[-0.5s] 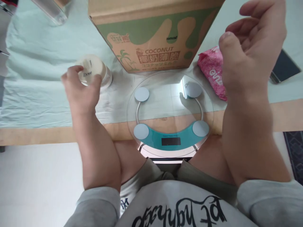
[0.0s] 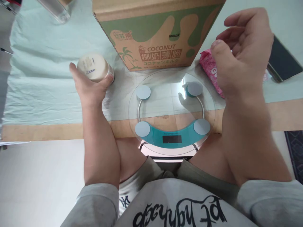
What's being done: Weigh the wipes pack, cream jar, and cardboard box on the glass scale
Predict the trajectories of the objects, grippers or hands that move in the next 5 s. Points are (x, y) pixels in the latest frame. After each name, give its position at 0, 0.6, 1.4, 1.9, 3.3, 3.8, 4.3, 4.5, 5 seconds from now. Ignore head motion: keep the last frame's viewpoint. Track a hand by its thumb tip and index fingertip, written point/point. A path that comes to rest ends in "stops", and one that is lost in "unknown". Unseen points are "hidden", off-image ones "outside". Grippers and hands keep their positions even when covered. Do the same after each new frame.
Dove cream jar: (95, 69) (149, 73) (177, 95) (177, 95) (95, 80) (100, 83) stops
pink wet wipes pack: (212, 69) (212, 69) (212, 69) (212, 69) (228, 64) (230, 64) (191, 77) (170, 99) (178, 99)
left hand: (106, 84)/(78, 63) (168, 106)/(130, 55) (119, 67)/(111, 76) (126, 74)/(111, 93) (107, 91)/(80, 69) unknown
right hand: (209, 49)/(219, 29) (233, 35)/(241, 17) (238, 44)/(242, 69) (222, 70)/(213, 81) (217, 75)/(245, 49) (218, 79)/(247, 41) (198, 99)/(206, 50) (174, 113)/(160, 90) (240, 57)/(240, 74)

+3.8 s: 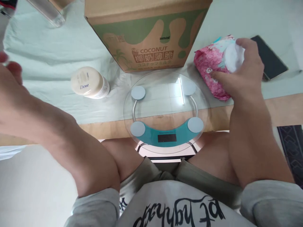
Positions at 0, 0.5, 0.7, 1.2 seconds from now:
pink wet wipes pack: (220, 66) (182, 78) (163, 99) (172, 99)
right hand: (210, 80)/(234, 44) (187, 98)/(192, 52) (167, 112)/(153, 90) (228, 58)/(229, 75)

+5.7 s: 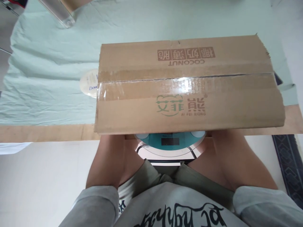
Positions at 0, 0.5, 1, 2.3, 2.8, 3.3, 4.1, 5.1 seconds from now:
brown and green cardboard box: (187, 85) hidden hidden (163, 42) stops
pink wet wipes pack: hidden hidden (229, 95) (229, 95) (235, 73) (166, 108) (173, 107) (170, 103)

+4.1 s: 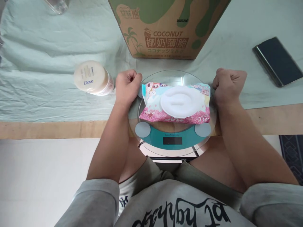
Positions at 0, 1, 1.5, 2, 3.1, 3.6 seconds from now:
Dove cream jar: (93, 79) (93, 79) (93, 79) (96, 76) (182, 100) (182, 100)
pink wet wipes pack: (176, 103) (174, 98) (246, 69) (250, 72) stops
left hand: (140, 75)/(130, 84) (139, 60)/(121, 83) (81, 72)/(54, 57) (106, 90)/(85, 62) (183, 103)/(164, 67) (127, 72)/(125, 80)
right hand: (214, 66)/(218, 83) (169, 112)/(169, 87) (225, 76)/(264, 49) (249, 57)/(261, 42) (204, 77)/(210, 72) (204, 73)/(206, 76)

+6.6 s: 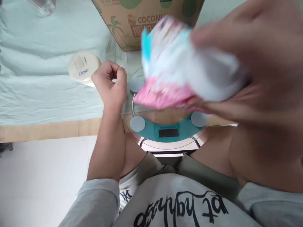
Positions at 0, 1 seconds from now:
pink wet wipes pack: (187, 68) (174, 97)
left hand: (119, 68)/(118, 77) (131, 72)/(118, 84)
right hand: (175, 92)/(177, 59) (218, 52)/(223, 63)

